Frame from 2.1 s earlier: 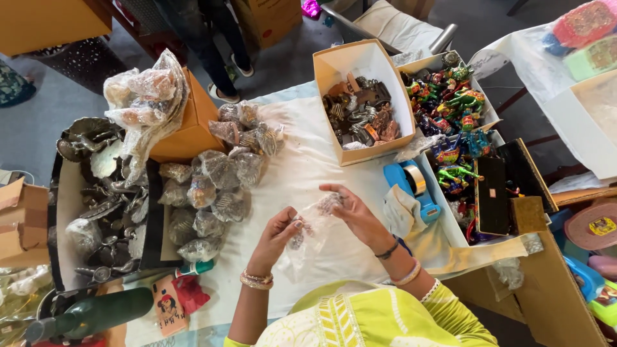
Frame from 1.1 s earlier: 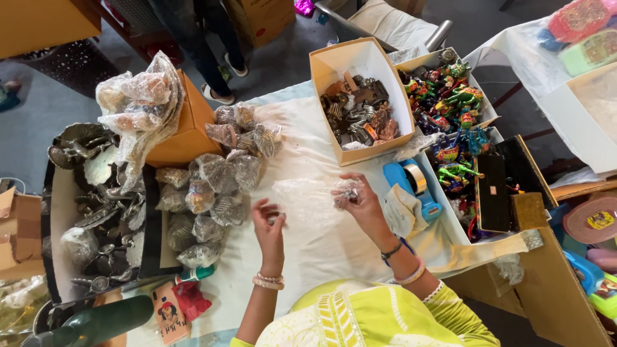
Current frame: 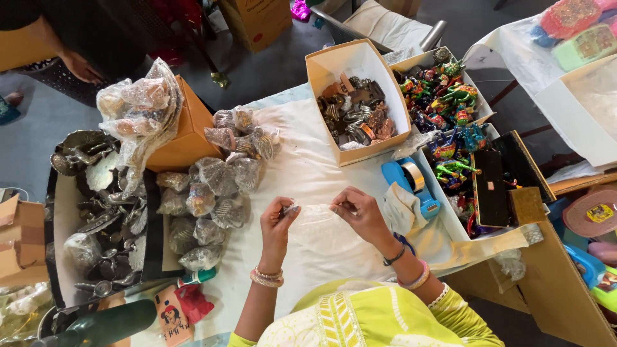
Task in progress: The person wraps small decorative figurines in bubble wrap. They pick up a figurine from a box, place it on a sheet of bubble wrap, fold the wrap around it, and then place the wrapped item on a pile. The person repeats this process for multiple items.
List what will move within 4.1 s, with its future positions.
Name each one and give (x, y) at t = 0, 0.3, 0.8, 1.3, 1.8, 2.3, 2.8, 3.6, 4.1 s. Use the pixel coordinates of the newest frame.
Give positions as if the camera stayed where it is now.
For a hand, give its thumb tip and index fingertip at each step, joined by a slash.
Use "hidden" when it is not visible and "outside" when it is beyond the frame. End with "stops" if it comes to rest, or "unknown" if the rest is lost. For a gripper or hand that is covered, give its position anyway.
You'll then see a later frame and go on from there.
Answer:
clear bubble wrap sheet: (314, 229) (315, 232) (317, 228) (316, 229) (309, 222) (300, 225) (297, 192) (320, 210) (321, 206)
left hand: (299, 208)/(295, 207) (285, 204)/(287, 204) (294, 204)/(295, 209) (300, 202)/(301, 209) (300, 203)/(301, 209) (272, 202)/(275, 206) (311, 196)/(308, 190) (325, 265)/(329, 246) (332, 240)/(331, 225)
right hand: (332, 207)/(338, 207) (343, 206)/(343, 207) (336, 209)/(341, 197) (333, 212)/(331, 202) (313, 214)/(316, 203) (380, 175)/(379, 176) (409, 194)/(413, 192) (347, 213)/(335, 206) (345, 221)/(343, 210)

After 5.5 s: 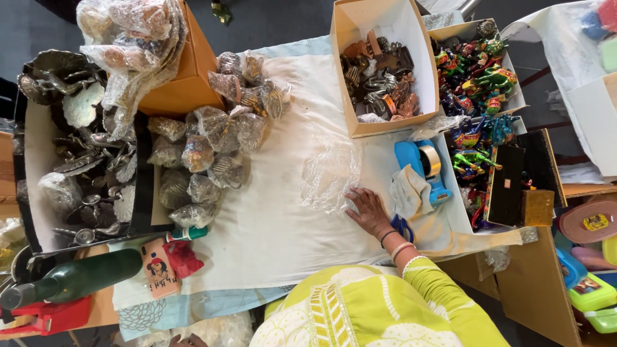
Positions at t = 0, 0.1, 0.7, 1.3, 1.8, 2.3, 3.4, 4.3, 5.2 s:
clear bubble wrap sheet: (330, 179) (330, 179) (330, 179) (330, 184) (333, 187) (336, 154) (345, 179) stops
right hand: (347, 211)/(346, 194) (347, 211)/(346, 194) (344, 220)/(344, 195) (345, 195)/(348, 196) (363, 180)/(359, 179) (355, 154)/(355, 142) (348, 184)/(348, 168) stops

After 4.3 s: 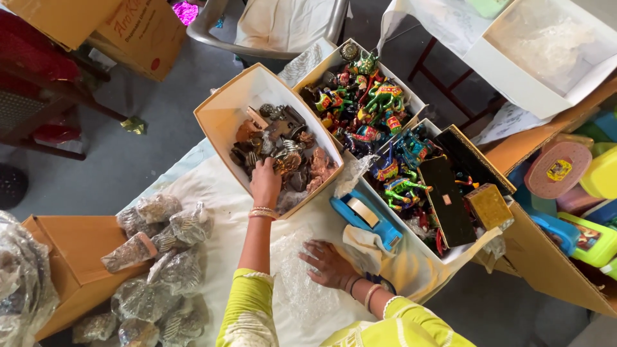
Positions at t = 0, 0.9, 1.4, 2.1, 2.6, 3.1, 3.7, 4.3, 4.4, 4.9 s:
copper figurine: (319, 162) (314, 159) (274, 214) (283, 282) (283, 299) (287, 282) (283, 288) (292, 302) (293, 308) (295, 291)
off-white wiping cloth: (364, 249) (364, 249) (364, 249) (364, 249) (360, 259) (273, 296) (266, 296) (291, 284) (294, 273) (316, 280)
left hand: (276, 173)/(273, 162) (318, 162)/(306, 151) (252, 202)/(263, 202) (260, 273)/(268, 268) (260, 283)/(276, 271) (276, 274)/(289, 263) (274, 279)/(283, 266) (279, 281)/(292, 285) (277, 283)/(291, 284) (301, 280)/(298, 274)
right hand: (309, 272)/(299, 254) (310, 272)/(301, 254) (309, 270)/(298, 253) (332, 252)/(325, 239) (365, 258)/(354, 251) (292, 318)/(274, 304) (280, 303)/(267, 290) (293, 303)/(293, 278) (295, 292)/(297, 269) (304, 267)/(307, 268)

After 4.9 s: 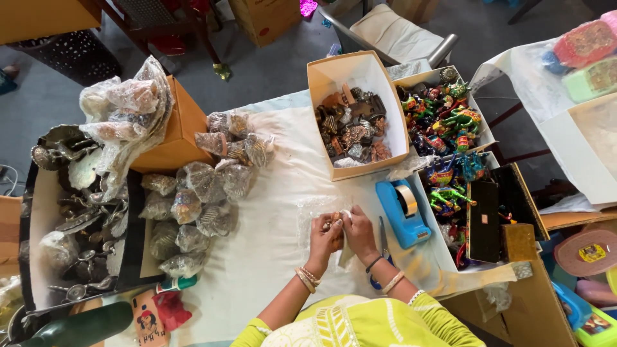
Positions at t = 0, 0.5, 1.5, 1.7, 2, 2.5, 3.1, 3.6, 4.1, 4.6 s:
clear bubble wrap sheet: (316, 216) (316, 216) (316, 216) (316, 216) (316, 216) (316, 216) (321, 226) (323, 229) (319, 226) (323, 216)
copper figurine: (333, 226) (345, 234) (321, 228) (312, 231) (316, 234) (337, 224) (324, 225) (324, 228) stops
off-white wiping cloth: (346, 231) (355, 218) (343, 230) (377, 197) (367, 203) (371, 211) stops
left hand: (338, 221)/(336, 218) (342, 220)/(348, 217) (315, 212)/(314, 209) (304, 211)/(303, 219) (305, 218)/(303, 219) (315, 244)/(306, 227) (314, 265)/(306, 242) (311, 262)/(306, 242) (313, 257)/(310, 244) (318, 222)/(323, 219)
right hand: (344, 214)/(344, 218) (363, 211)/(351, 213) (344, 223)/(343, 218) (375, 217)/(384, 198) (360, 223)/(361, 206) (332, 236)/(336, 220) (328, 239)/(322, 230) (329, 246)/(325, 236) (328, 245)/(330, 236) (330, 240)/(332, 229)

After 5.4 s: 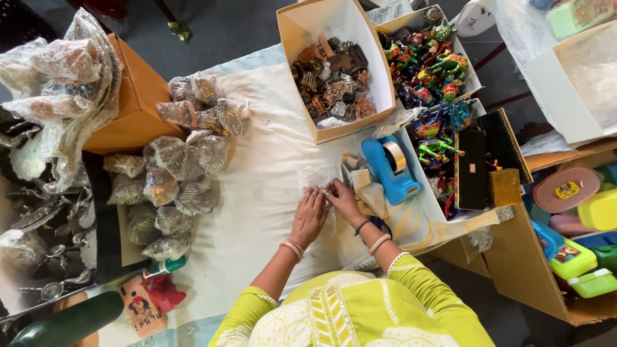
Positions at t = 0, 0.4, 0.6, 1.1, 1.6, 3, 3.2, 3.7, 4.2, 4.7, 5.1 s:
clear bubble wrap sheet: (319, 185) (318, 188) (318, 189) (313, 194) (321, 200) (315, 193) (314, 192) (312, 190) (309, 192) (318, 194) (314, 193)
left hand: (327, 208)/(321, 191) (325, 208)/(322, 195) (325, 208)/(321, 194) (325, 210)/(318, 197) (326, 206)/(317, 193) (318, 201)/(316, 195) (317, 201)/(315, 193) (316, 200)/(313, 189) (304, 185)/(291, 169) (317, 198)/(316, 194) (316, 211)/(319, 197)
right hand: (326, 193)/(328, 189) (331, 183)/(335, 165) (329, 181)/(332, 170) (322, 202)/(319, 197) (329, 230)/(334, 210) (329, 199)/(330, 195) (326, 197)/(327, 192) (319, 201)/(320, 197) (317, 203)/(316, 197) (325, 202)/(323, 192) (324, 201)/(323, 195)

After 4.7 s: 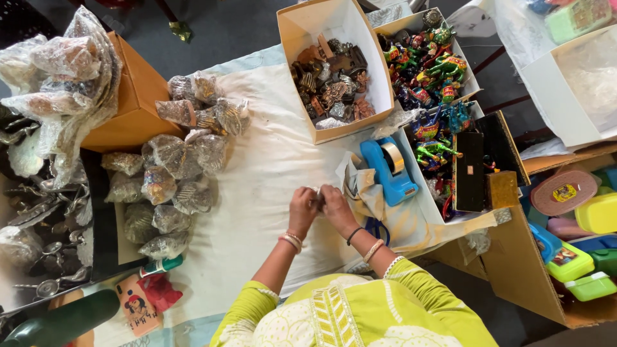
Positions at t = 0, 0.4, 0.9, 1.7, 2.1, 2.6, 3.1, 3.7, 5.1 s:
left hand: (316, 200)/(315, 195) (314, 212)/(318, 198) (314, 209)/(318, 199) (313, 204)/(316, 198) (316, 216)/(320, 201) (320, 214)/(320, 205) stops
right hand: (323, 203)/(322, 194) (323, 203)/(322, 196) (322, 206)/(324, 200) (321, 204)/(316, 195) (329, 212)/(322, 199) (337, 194)/(337, 186) (337, 194)/(332, 186) (335, 186)/(332, 184) (417, 194)/(420, 186)

